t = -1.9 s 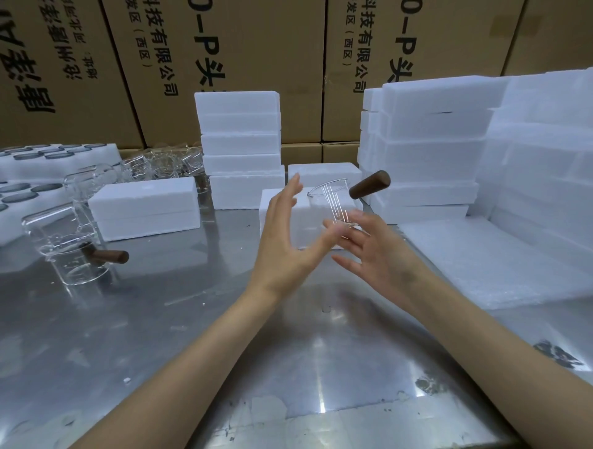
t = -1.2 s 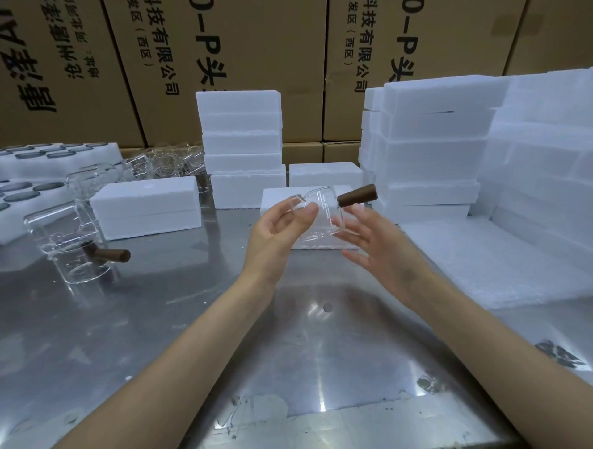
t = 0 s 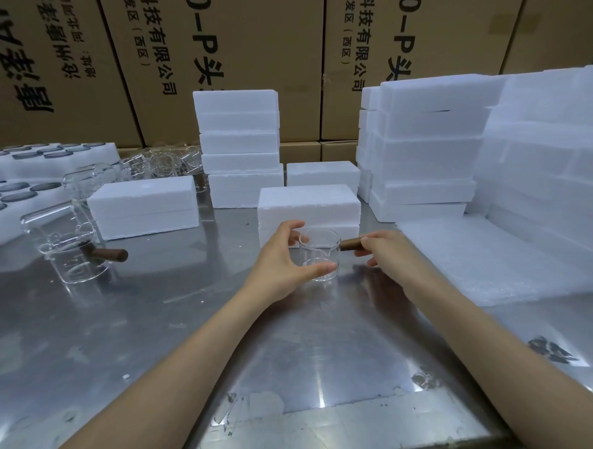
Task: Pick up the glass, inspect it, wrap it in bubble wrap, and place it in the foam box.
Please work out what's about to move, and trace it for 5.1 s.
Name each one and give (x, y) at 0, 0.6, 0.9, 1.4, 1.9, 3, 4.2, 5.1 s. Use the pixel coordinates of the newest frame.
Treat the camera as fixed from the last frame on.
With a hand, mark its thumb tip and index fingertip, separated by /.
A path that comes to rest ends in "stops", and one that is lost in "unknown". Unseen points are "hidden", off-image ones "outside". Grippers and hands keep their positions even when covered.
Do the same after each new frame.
glass cup with wooden handle: (321, 255) (322, 257) (322, 257) (322, 257) (322, 257) (322, 257) (322, 257) (322, 221)
bubble wrap sheet: (489, 257) (495, 252) (487, 247) (366, 174) (330, 216) (390, 159) (318, 204) (315, 191)
left hand: (335, 264)/(305, 219) (311, 217)/(301, 211) (315, 219)/(306, 211) (349, 225)/(346, 214) (316, 203)/(315, 203) (288, 195)/(248, 159) (283, 206)/(280, 205) (293, 240)/(282, 187)
right hand: (364, 239)/(352, 242) (443, 259)/(443, 254) (420, 215)/(434, 228) (338, 210)/(353, 224) (370, 191)/(373, 205) (382, 188)/(396, 195) (362, 223)/(369, 225) (359, 199)/(360, 209)

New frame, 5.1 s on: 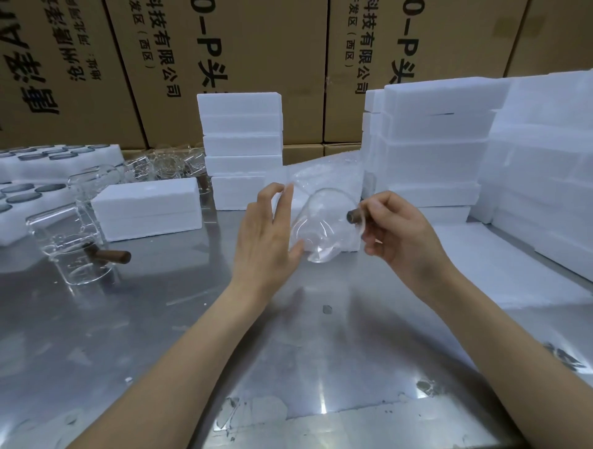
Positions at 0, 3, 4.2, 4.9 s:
glass cup with wooden handle: (326, 224) (313, 238) (329, 263) (330, 268)
bubble wrap sheet: (320, 194) (339, 242) (355, 238) (329, 240)
left hand: (297, 243)/(285, 190) (331, 258)/(316, 232) (337, 273)/(338, 242) (342, 273)/(340, 241)
right hand: (364, 203)/(364, 212) (355, 236)/(346, 233) (371, 224)/(368, 232) (337, 249)/(328, 245)

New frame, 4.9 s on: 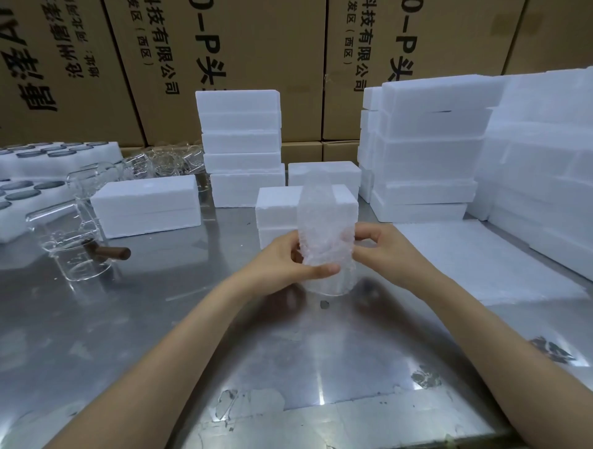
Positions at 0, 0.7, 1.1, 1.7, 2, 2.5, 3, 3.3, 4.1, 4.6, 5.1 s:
glass cup with wooden handle: (327, 264) (331, 268) (327, 266) (325, 269) (323, 271) (329, 263) (329, 263) (329, 263) (331, 265) (335, 208) (307, 225)
bubble wrap sheet: (327, 236) (334, 257) (327, 262) (325, 267) (322, 269) (330, 260) (330, 260) (330, 260) (334, 263) (337, 205) (309, 222)
white foam box lid: (289, 204) (289, 204) (289, 204) (289, 204) (289, 204) (289, 204) (323, 211) (324, 209) (232, 219) (226, 223) (226, 223)
white foam box base: (276, 235) (276, 235) (276, 235) (276, 235) (276, 235) (276, 235) (303, 247) (317, 239) (317, 239) (325, 243) (327, 251)
left hand: (339, 268)/(337, 237) (335, 251)/(320, 259) (335, 249)/(320, 247) (339, 271)/(328, 264) (336, 269)/(325, 249) (258, 205)/(249, 189) (298, 244)/(275, 192) (295, 232)/(283, 200) (212, 212)/(196, 248) (307, 259)/(297, 250) (305, 269)/(290, 201)
right hand: (335, 245)/(325, 242) (347, 241)/(350, 255) (340, 238)/(332, 253) (343, 241)/(328, 253) (330, 245)/(334, 273) (387, 192)/(366, 197) (370, 205)/(374, 220) (375, 198)/(379, 213) (363, 253)/(356, 255) (371, 199)/(365, 201) (334, 210)/(330, 217)

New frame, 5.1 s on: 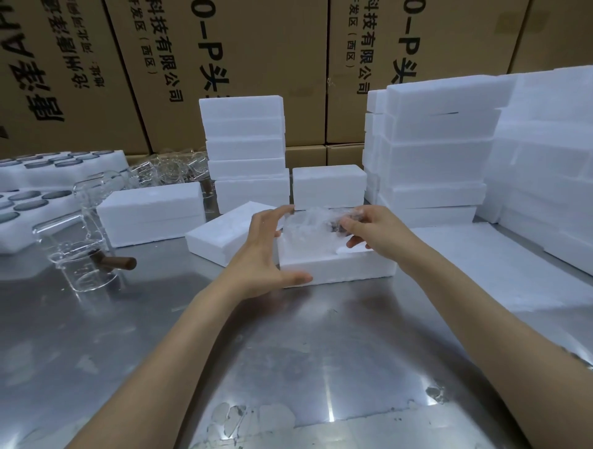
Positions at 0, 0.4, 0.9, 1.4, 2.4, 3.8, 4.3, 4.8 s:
white foam box lid: (227, 232) (227, 232) (227, 232) (229, 135) (335, 219) (338, 230) (317, 222) (262, 201)
white foam box base: (335, 260) (333, 261) (337, 261) (337, 261) (337, 261) (337, 268) (317, 260) (265, 231)
left hand: (312, 277)/(296, 208) (312, 273)/(306, 221) (257, 219)/(238, 200) (216, 156)/(221, 165) (273, 199)/(277, 198) (287, 217)/(301, 223) (265, 199)/(271, 217) (218, 196)/(222, 203)
right hand: (341, 216)/(337, 223) (342, 230)/(344, 242) (354, 214)/(354, 194) (374, 180)/(378, 168) (380, 186)/(375, 197) (376, 204)/(367, 217) (366, 207)/(357, 222) (302, 202)/(292, 210)

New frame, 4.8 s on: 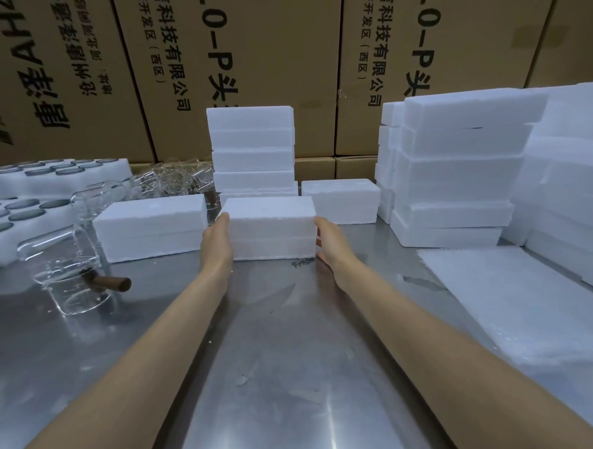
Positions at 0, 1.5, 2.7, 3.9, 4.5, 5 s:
white foam box lid: (270, 216) (244, 219) stops
white foam box base: (271, 248) (242, 249) stops
white foam box lid: (340, 191) (341, 190) (353, 206) (374, 249) (363, 237) (376, 243)
white foam box base: (343, 213) (341, 212) (355, 235) (376, 306) (370, 290) (372, 311)
left hand: (223, 211)/(227, 218) (318, 226)/(306, 216) (321, 249)/(312, 240) (303, 278)/(299, 239) (316, 261)/(315, 238) (212, 270)/(190, 235)
right hand: (313, 220)/(302, 227) (375, 218)/(375, 207) (385, 243)/(393, 220) (419, 272)/(422, 244) (408, 252)/(404, 231) (404, 257)/(415, 232)

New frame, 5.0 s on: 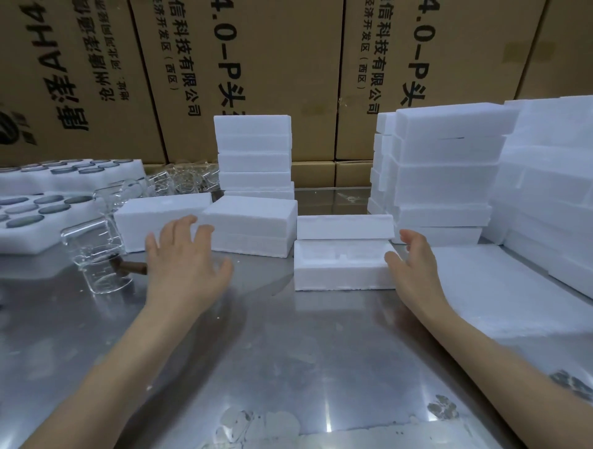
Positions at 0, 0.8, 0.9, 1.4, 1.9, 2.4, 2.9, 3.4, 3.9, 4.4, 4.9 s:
glass cup with wooden handle: (93, 242) (110, 239) (109, 226) (284, 222) (322, 244) (317, 256) (347, 242) (330, 245) (328, 249) (342, 232) (328, 247)
left hand: (222, 257)/(204, 227) (104, 235)/(113, 224) (102, 222)/(113, 209) (280, 210)/(287, 201) (350, 239)/(330, 221) (332, 224)/(327, 235) (333, 233)/(342, 219) (366, 257)/(333, 225) (325, 219)/(332, 227) (362, 238)/(338, 216) (368, 241)/(346, 218)
right hand: (390, 250)/(401, 229) (381, 252)/(394, 234) (381, 251)/(396, 233) (368, 236)/(361, 238) (355, 243)/(347, 256) (350, 246)/(343, 257) (381, 230)/(375, 243) (364, 237)/(354, 247) (361, 237)/(352, 248) (373, 224)/(365, 233) (358, 235)/(371, 257)

